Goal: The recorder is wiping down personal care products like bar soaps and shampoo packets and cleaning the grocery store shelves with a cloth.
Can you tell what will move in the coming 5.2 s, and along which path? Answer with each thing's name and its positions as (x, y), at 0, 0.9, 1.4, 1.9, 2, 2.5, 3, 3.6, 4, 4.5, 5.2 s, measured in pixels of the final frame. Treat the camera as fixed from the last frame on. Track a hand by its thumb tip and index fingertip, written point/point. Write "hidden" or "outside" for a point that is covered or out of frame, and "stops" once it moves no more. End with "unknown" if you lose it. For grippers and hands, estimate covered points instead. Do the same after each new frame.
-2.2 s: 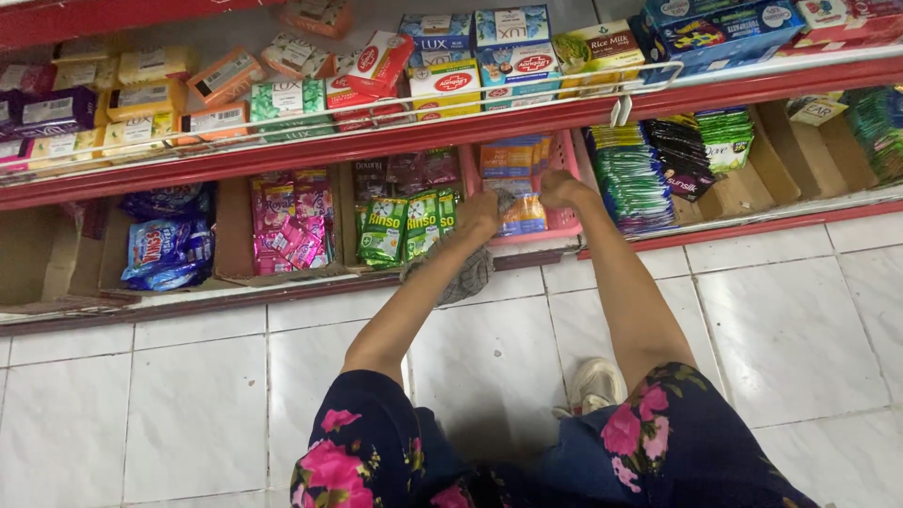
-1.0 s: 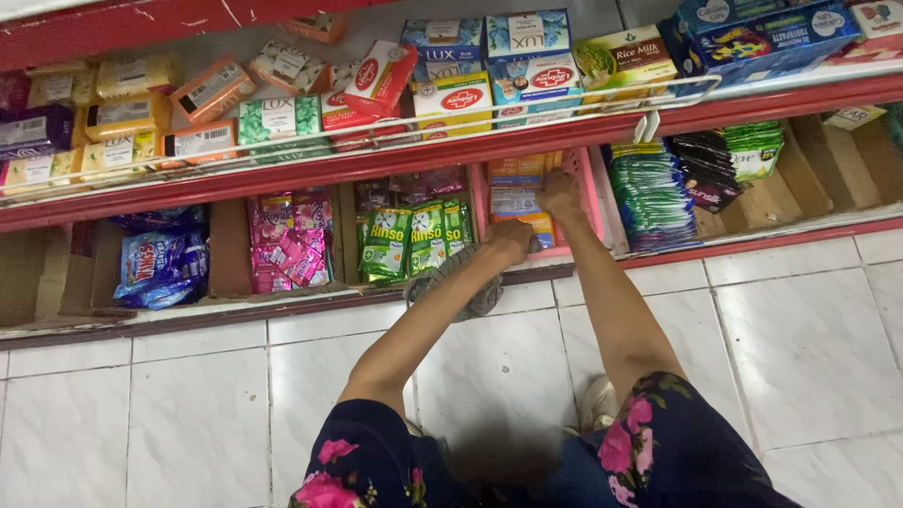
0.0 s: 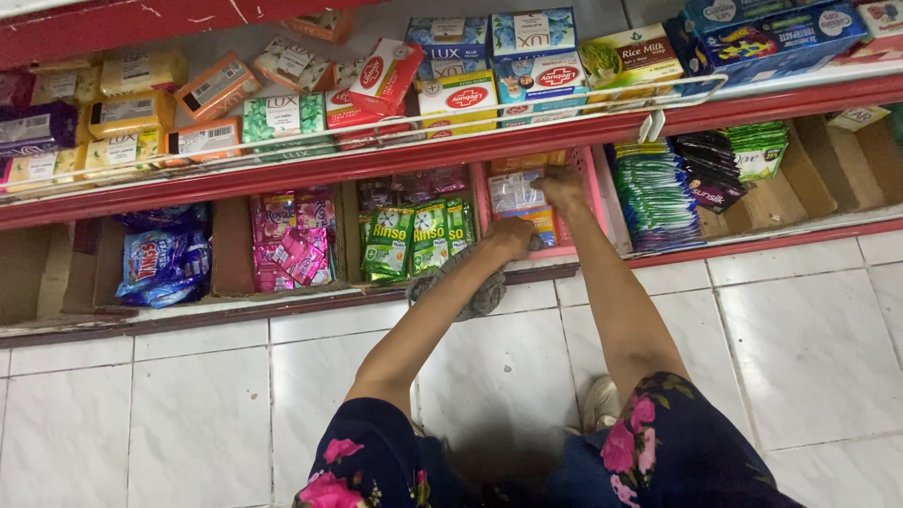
gray checked cloth: (467, 289) (471, 254) (472, 252) (482, 201) (480, 190) (477, 204) (487, 187) (459, 211) (469, 215) (456, 199) (472, 183)
orange and blue shampoo sachet: (516, 190) (518, 171) (524, 189) (562, 186) (564, 207) (511, 213) hidden (530, 342) (572, 345) (583, 267) (553, 202)
left hand: (524, 252)/(529, 239) (511, 147)/(488, 170) (530, 157)/(504, 166) (520, 90)/(502, 107) (480, 57)/(467, 76) (459, 92)/(431, 68) (440, 92)/outside (498, 74)/(480, 57) (508, 104)/(514, 74) (487, 89)/(481, 91) (462, 81)/(465, 45)
right hand: (534, 184)/(543, 174) (506, 143)/(520, 134) (510, 171)/(521, 168) (573, 94)/(567, 101) (558, 84)/(558, 92) (517, 102)/outside (536, 75)/(558, 79) (504, 129)/(530, 133) (529, 76)/(540, 107) (525, 88)/(529, 104) (536, 96)/(558, 106)

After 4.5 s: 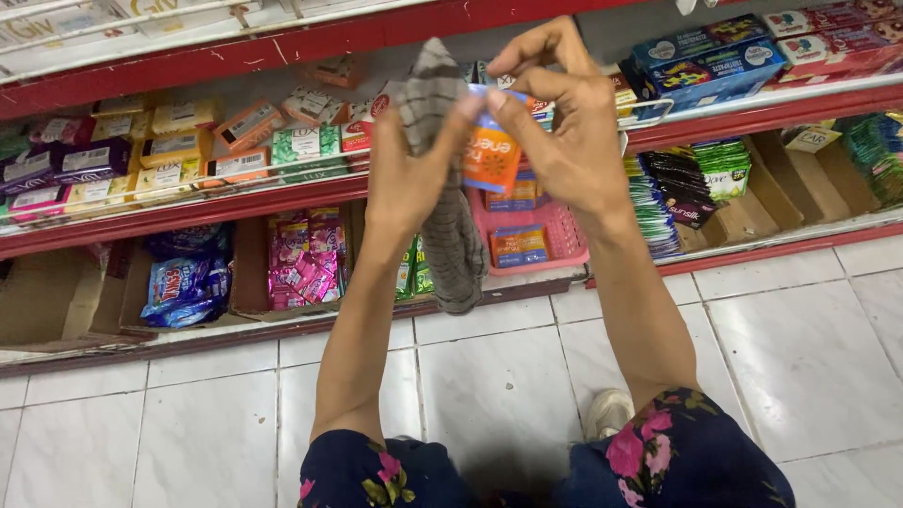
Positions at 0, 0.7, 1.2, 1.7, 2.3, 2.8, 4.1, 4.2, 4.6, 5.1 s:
gray checked cloth: (446, 190) (459, 182) (458, 191) (456, 228) (472, 264) (470, 270) (466, 290) stops
orange and blue shampoo sachet: (492, 144) (485, 117) (489, 125) (514, 161) (549, 209) (530, 229) (525, 243) stops
orange and blue shampoo sachet: (518, 246) (518, 246) (518, 246) (518, 246) (518, 246) (518, 246) (538, 249) (537, 251) (536, 250) (527, 249)
left hand: (466, 105)/(464, 111) (449, 101)/(452, 80) (447, 95)/(457, 106) (492, 189)/(463, 111) (521, 227)/(518, 219) (517, 223)/(500, 213) (503, 263)/(503, 223) stops
right hand: (492, 102)/(497, 114) (503, 110)/(519, 118) (495, 129)/(507, 119) (528, 151)/(545, 155) (576, 193)/(584, 194) (549, 213)/(554, 212) (524, 261)/(542, 230) stops

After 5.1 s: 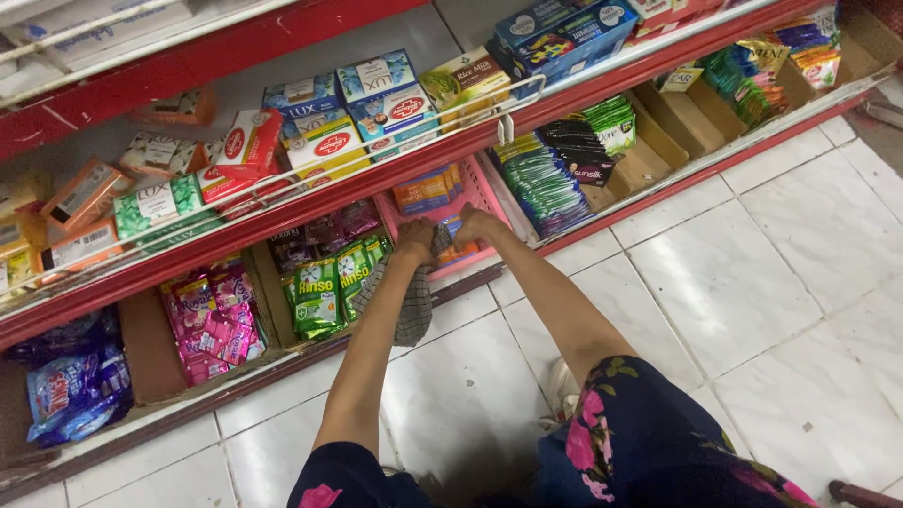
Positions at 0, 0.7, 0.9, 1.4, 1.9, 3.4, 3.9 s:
gray checked cloth: (408, 299) (423, 317) (427, 319) (426, 320) (408, 316) (389, 244) (429, 228)
orange and blue shampoo sachet: (451, 237) (451, 223) (452, 223) (451, 221) (430, 217) hidden hidden
orange and blue shampoo sachet: (456, 251) (430, 238) (421, 241) (413, 244) hidden hidden hidden
left hand: (436, 264)/(424, 224) (434, 217)/(424, 200) (433, 207)/(425, 201) (447, 209)/(419, 200) (439, 235)/(444, 231) (370, 148)/(380, 129) (423, 139)/(425, 127)
right hand: (461, 253)/(468, 218) (456, 222)/(470, 206) (461, 227)/(466, 194) (461, 226)/(469, 184) (464, 202)/(464, 187) (410, 196)/(406, 174) (456, 178)/(467, 199)

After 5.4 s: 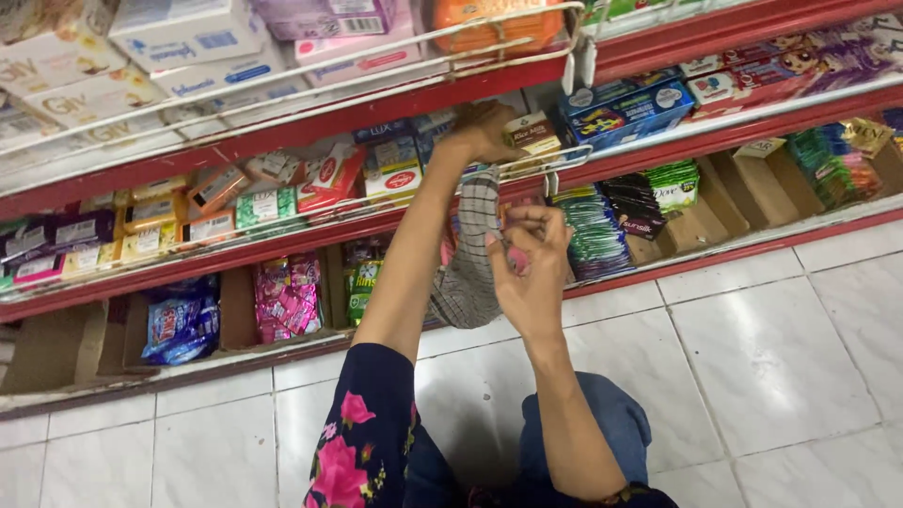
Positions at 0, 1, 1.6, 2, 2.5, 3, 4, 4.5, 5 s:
gray checked cloth: (471, 254) (483, 258) (447, 278) (465, 298) (434, 311) (442, 323) (441, 350) (432, 307) (423, 315)
Rice Milk soap box: (533, 137) (526, 123) (427, 238) (434, 275) (449, 280) (461, 276) (427, 312) (428, 259) (415, 257)
left hand: (524, 156)/(511, 124) (527, 143)/(508, 107) (394, 221)/(432, 202) (489, 304)/(468, 237) (390, 268)/(368, 223) (410, 284)/(415, 224) (402, 282)/(420, 274) (413, 268)/(413, 237) (415, 276)/(414, 267)
right hand: (486, 239)/(500, 253) (504, 228)/(518, 246) (434, 254)/(459, 264) (492, 249)/(542, 208) (429, 266)/(453, 262) (445, 267)/(472, 262) (404, 294)/(443, 296) (410, 264)/(443, 268) (413, 274)/(420, 265)

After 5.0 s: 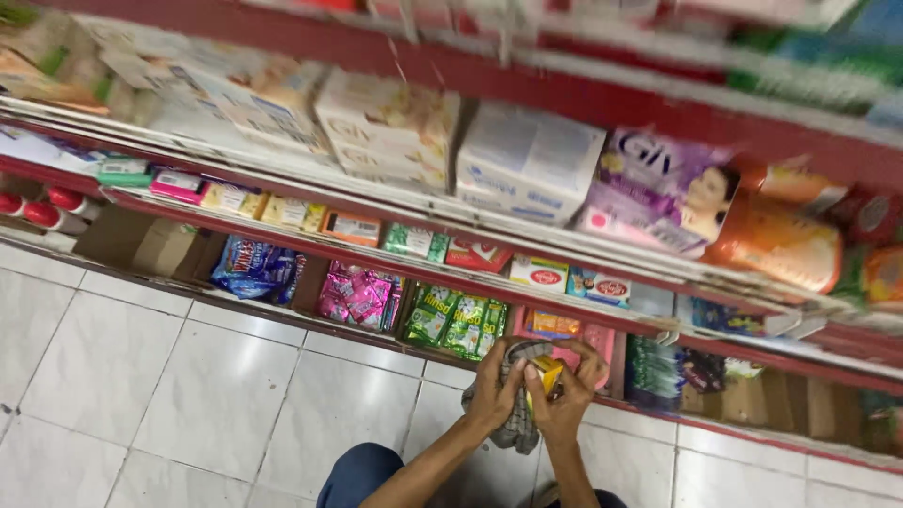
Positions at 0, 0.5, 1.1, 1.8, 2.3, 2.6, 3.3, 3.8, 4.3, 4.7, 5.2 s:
gray checked cloth: (514, 399) (536, 441) hidden hidden hidden hidden hidden hidden hidden hidden hidden
Rice Milk soap box: (546, 374) (581, 415) outside hidden hidden hidden hidden hidden hidden hidden hidden
left hand: (520, 364)/(520, 354) (549, 394)/(548, 372) outside unknown
right hand: (527, 371)/(532, 363) (561, 415)/(572, 392) outside unknown

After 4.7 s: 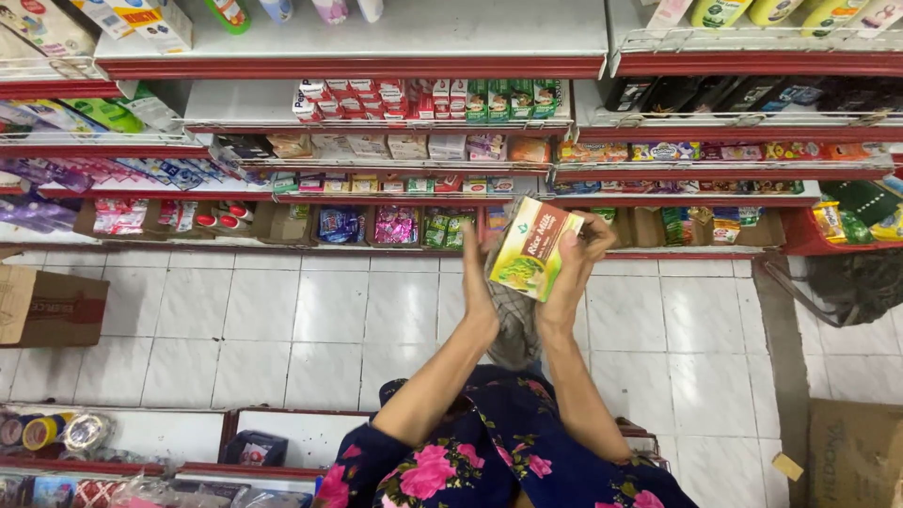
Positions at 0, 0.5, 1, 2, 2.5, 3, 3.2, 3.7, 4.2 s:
gray checked cloth: (511, 310) (504, 334) (502, 312) (509, 311) (489, 264) (478, 248) (479, 253) (480, 233) (490, 215)
Rice Milk soap box: (536, 248) (504, 253) (511, 254) (535, 258) (518, 232) (517, 214) (521, 213) (521, 191) (518, 176)
left hand: (459, 233)/(507, 234) (444, 255)/(489, 247) (474, 245)/(492, 256) (520, 257)/(513, 274) (509, 234)/(498, 232) (508, 225)/(493, 214) (509, 226)/(489, 205) (509, 211)/(497, 182) (516, 186)/(506, 175)
right hand: (566, 234)/(578, 222) (517, 237)/(534, 217) (527, 243)/(535, 255) (548, 251)/(552, 267) (531, 226)/(541, 236) (531, 213)/(534, 224) (532, 209)/(538, 217) (532, 191)/(535, 197) (533, 175)/(541, 173)

